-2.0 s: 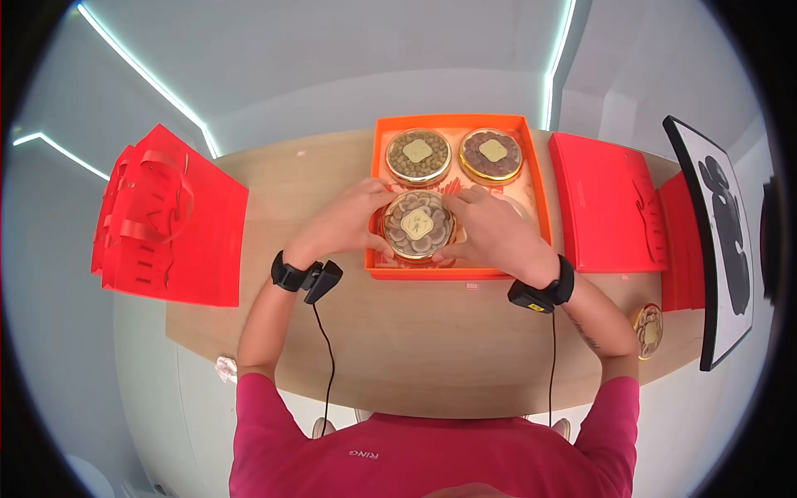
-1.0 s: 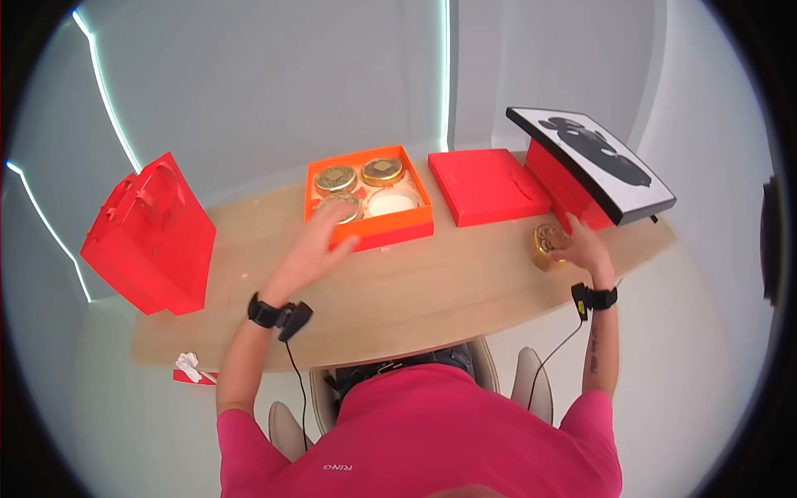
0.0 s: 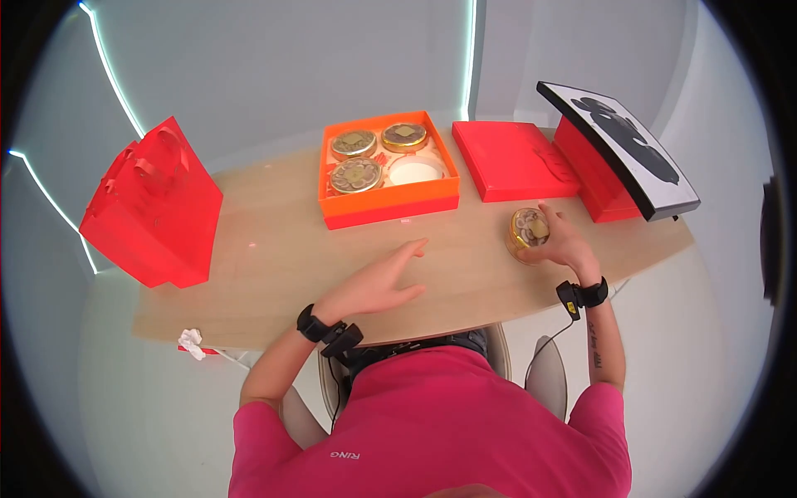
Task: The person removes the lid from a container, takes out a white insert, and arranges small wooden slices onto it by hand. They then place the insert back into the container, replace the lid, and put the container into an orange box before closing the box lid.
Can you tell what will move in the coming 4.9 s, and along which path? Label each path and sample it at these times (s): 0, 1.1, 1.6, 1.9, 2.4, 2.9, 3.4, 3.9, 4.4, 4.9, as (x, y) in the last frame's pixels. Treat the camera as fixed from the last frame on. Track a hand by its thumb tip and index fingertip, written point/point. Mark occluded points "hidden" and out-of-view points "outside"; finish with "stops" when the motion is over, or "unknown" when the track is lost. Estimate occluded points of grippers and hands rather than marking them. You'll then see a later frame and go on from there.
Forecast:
clear round container: (527, 232) (520, 223) (520, 222) (520, 221) (540, 229) (549, 233) (551, 228) (550, 230) (518, 184) (392, 250)
clear lid with gold rim: (532, 228) (544, 218) (548, 220) (551, 221) (560, 223) (573, 225) (586, 218) (595, 216) (590, 212) (467, 206)
pile of small wooden slices: hidden (532, 222) (538, 223) (548, 239) (551, 253) (551, 253) (551, 253) (551, 253) hidden hidden
left hand: (424, 291)/(424, 242) (519, 255)/(507, 205) (518, 251)/(511, 195) (519, 250)/(519, 190) (526, 248)/(553, 201) (536, 257)/(558, 206) (558, 253)/(563, 215) (557, 251)/(565, 211) (523, 222)/(525, 161) (404, 279)/(406, 227)
right hand: (521, 255)/(540, 206) (549, 214)/(545, 211) (550, 218)/(546, 214) (552, 221)/(550, 214) (560, 221)/(559, 216) (571, 223)/(568, 220) (579, 224)/(589, 212) (585, 224)/(597, 211) (572, 231)/(598, 197) (495, 176)/(462, 198)

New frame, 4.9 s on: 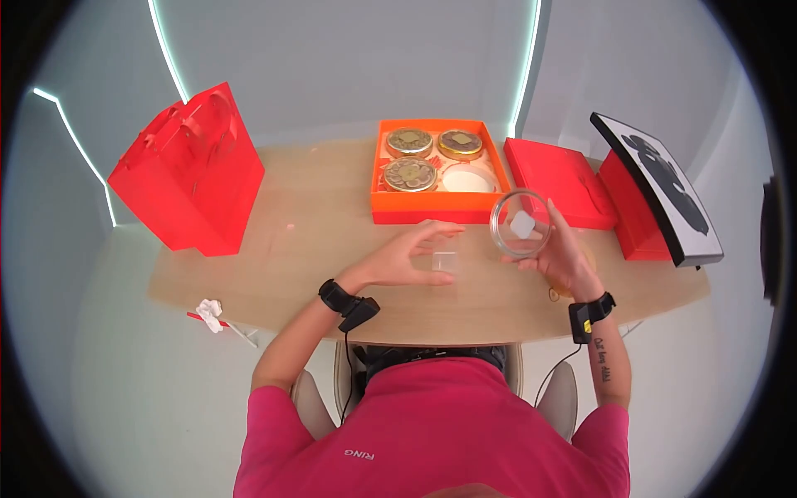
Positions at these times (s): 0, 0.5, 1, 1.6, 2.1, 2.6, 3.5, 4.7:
clear round container: (443, 255) (439, 282) (444, 279) (449, 276) (456, 270) (455, 269) (446, 273) (448, 279)
clear lid with gold rim: (522, 224) (508, 206) (338, 237) (283, 264) stops
thin gold and white paper disc: (575, 259) (575, 259) (575, 259) (575, 259) (575, 259) (571, 254) (464, 267) (447, 280)
left hand: (452, 285)/(459, 235) (430, 308)/(435, 262) (427, 317)/(436, 271) (436, 318)/(438, 239) (438, 304)/(452, 233) (437, 303)/(448, 235) (434, 306)/(444, 236) (429, 310)/(434, 287)
right hand: (549, 200)/(512, 215) (544, 183)/(501, 196) (344, 193)/(339, 242) (398, 165)/(394, 197) (587, 238)/(591, 233) (557, 263)/(584, 233) (490, 257)/(468, 254) (559, 267)/(583, 238)

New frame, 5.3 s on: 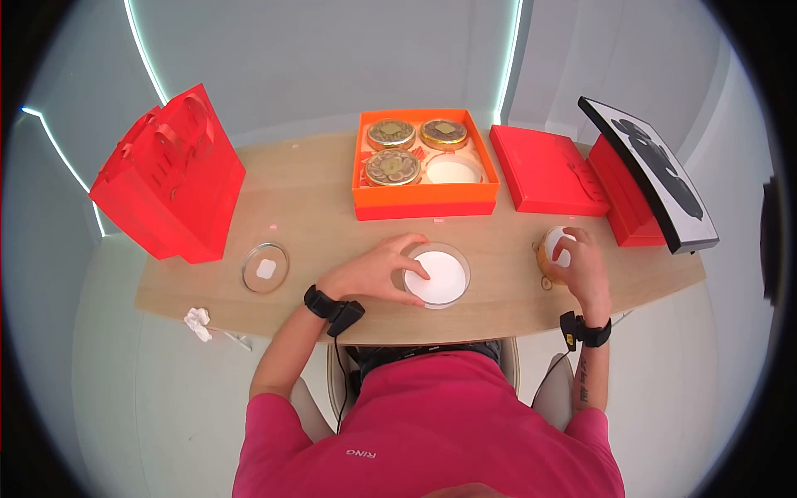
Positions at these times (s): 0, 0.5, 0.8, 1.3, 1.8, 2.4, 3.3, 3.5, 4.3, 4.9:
gold paper ring liner: (557, 258) (565, 243) (555, 218) (446, 261) (439, 270) stops
white foam disc: (562, 245) (562, 245) (562, 245) (562, 245) (562, 245) (562, 245) (547, 233) (457, 252) (439, 274) (439, 274)
left hand: (416, 307)/(426, 281) (415, 307)/(426, 282) (423, 280)/(433, 240) (414, 238)/(426, 228) (414, 241)/(412, 243) (422, 261)/(424, 245) (419, 313)/(432, 302) (422, 262)/(426, 234) (420, 263)/(417, 248) (421, 286)/(421, 283)
right hand: (552, 262)/(560, 254) (568, 250)/(572, 247) (554, 251)/(554, 242) (466, 302)/(461, 294) (455, 305)/(453, 297) (513, 266)/(524, 234) (532, 254)/(560, 205) (451, 284)/(479, 228) (530, 254)/(551, 216) (537, 269)/(563, 227)

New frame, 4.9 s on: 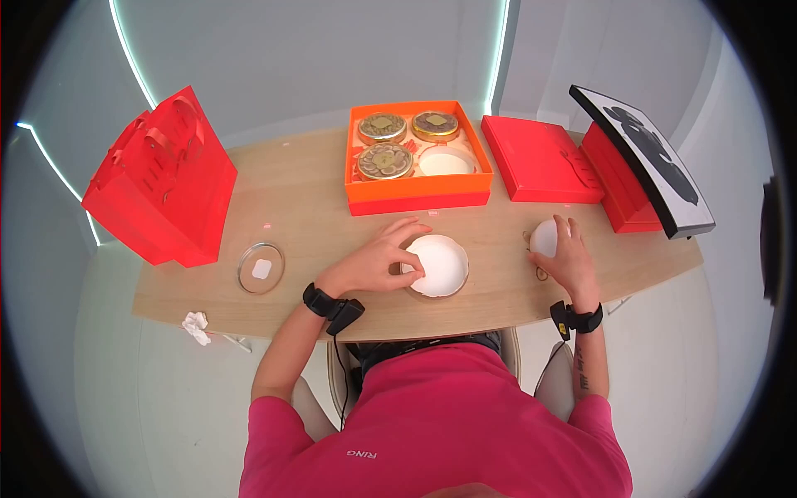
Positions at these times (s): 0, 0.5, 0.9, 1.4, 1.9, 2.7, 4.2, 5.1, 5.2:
white foam disc: (548, 242) (525, 223) (433, 268) (435, 273) (435, 273) (435, 273) hidden hidden hidden
white foam disc: hidden hidden (552, 247) (552, 247) (545, 243) (460, 243) (438, 275) stops
left hand: (418, 279)/(418, 276) (417, 280)/(427, 273) (394, 241)/(407, 234) (395, 253)/(405, 259) (393, 273)/(418, 279) (386, 250)/(406, 254) (412, 280)/(424, 277) (415, 307)/(426, 297) (415, 307)/(426, 298)
right hand: (534, 258)/(559, 215) (508, 251)/(533, 198) (424, 308)/(445, 265) (460, 273)/(473, 245) (535, 259)/(556, 218) (453, 280)/(477, 211) (553, 242)/(556, 224) (546, 243)/(553, 215) (543, 237)/(547, 215)

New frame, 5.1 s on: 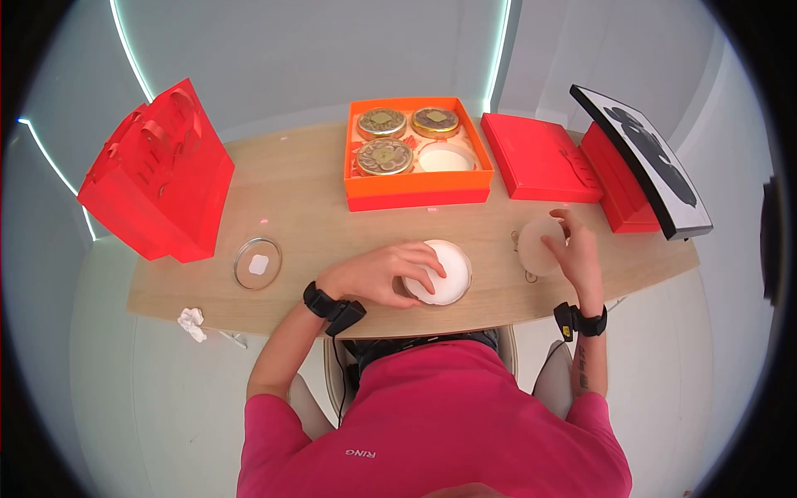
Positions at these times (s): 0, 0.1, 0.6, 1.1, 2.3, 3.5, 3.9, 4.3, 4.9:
textured gold foil disc: (542, 245) (539, 239) (440, 266) (436, 274) (425, 268) stops
pile of small wooden slices: hidden hidden (551, 245) (551, 245) (551, 245) (551, 245) (551, 245) (542, 257) (532, 261)
left hand: (415, 304)/(426, 294) (414, 304)/(426, 295) (409, 242)/(408, 238) (424, 286)/(434, 257) (437, 293)/(454, 274) (435, 296)/(456, 275) (434, 294)/(450, 272) (421, 292)/(434, 270) (402, 297)/(416, 265)
right hand: (545, 241)/(553, 213) (543, 235)/(548, 213) (460, 290)/(450, 280) (450, 308)/(451, 283) (490, 253)/(489, 246) (547, 228)/(545, 222) (573, 225)/(587, 204) (523, 260)/(537, 222) (545, 262)/(558, 238)

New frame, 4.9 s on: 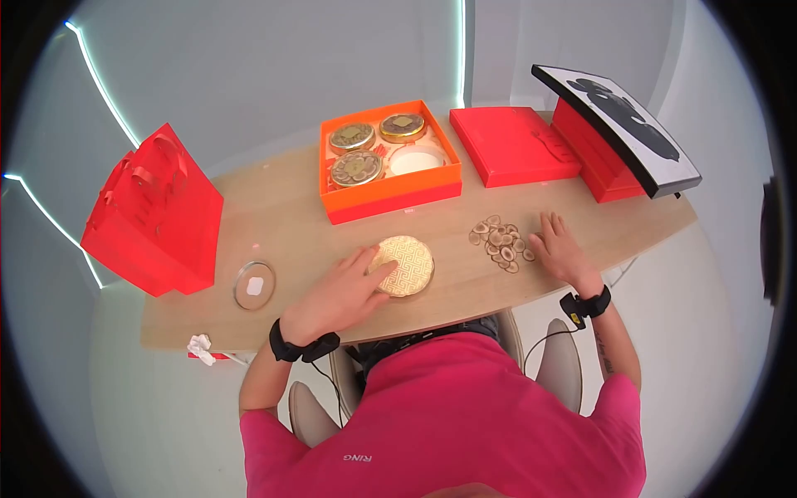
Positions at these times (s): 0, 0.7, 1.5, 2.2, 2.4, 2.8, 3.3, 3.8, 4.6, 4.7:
clear round container: (402, 268) (402, 268) (420, 273) stops
textured gold foil disc: (402, 266) (402, 266) (422, 272) stops
small wooden slice: hidden hidden (431, 240) (409, 253) (408, 252) (409, 253) (408, 253) (408, 254) (405, 259) (404, 262)
small wooden slice: hidden hidden hidden hidden hidden (474, 218) (422, 248) (421, 252) (416, 256) (416, 257)
small wooden slice: hidden hidden hidden hidden hidden hidden hidden hidden (478, 228) (461, 230)
left hand: (385, 296)/(395, 264) (391, 297)/(400, 266) (410, 274)/(407, 248) (413, 264)/(407, 247) (412, 264)/(406, 249) (409, 267)/(407, 246) (414, 264)/(407, 247) (416, 265)/(411, 242) (416, 267)/(409, 249) (416, 268)/(408, 249)
right hand: (528, 243)/(539, 217) (497, 241)/(495, 224) (437, 236)/(436, 228) (493, 234)/(492, 231) (485, 239)/(485, 236) (474, 223)/(472, 219) (431, 248)/(427, 240) (461, 235)/(453, 223) (479, 233)/(482, 227) (462, 241)/(465, 233)

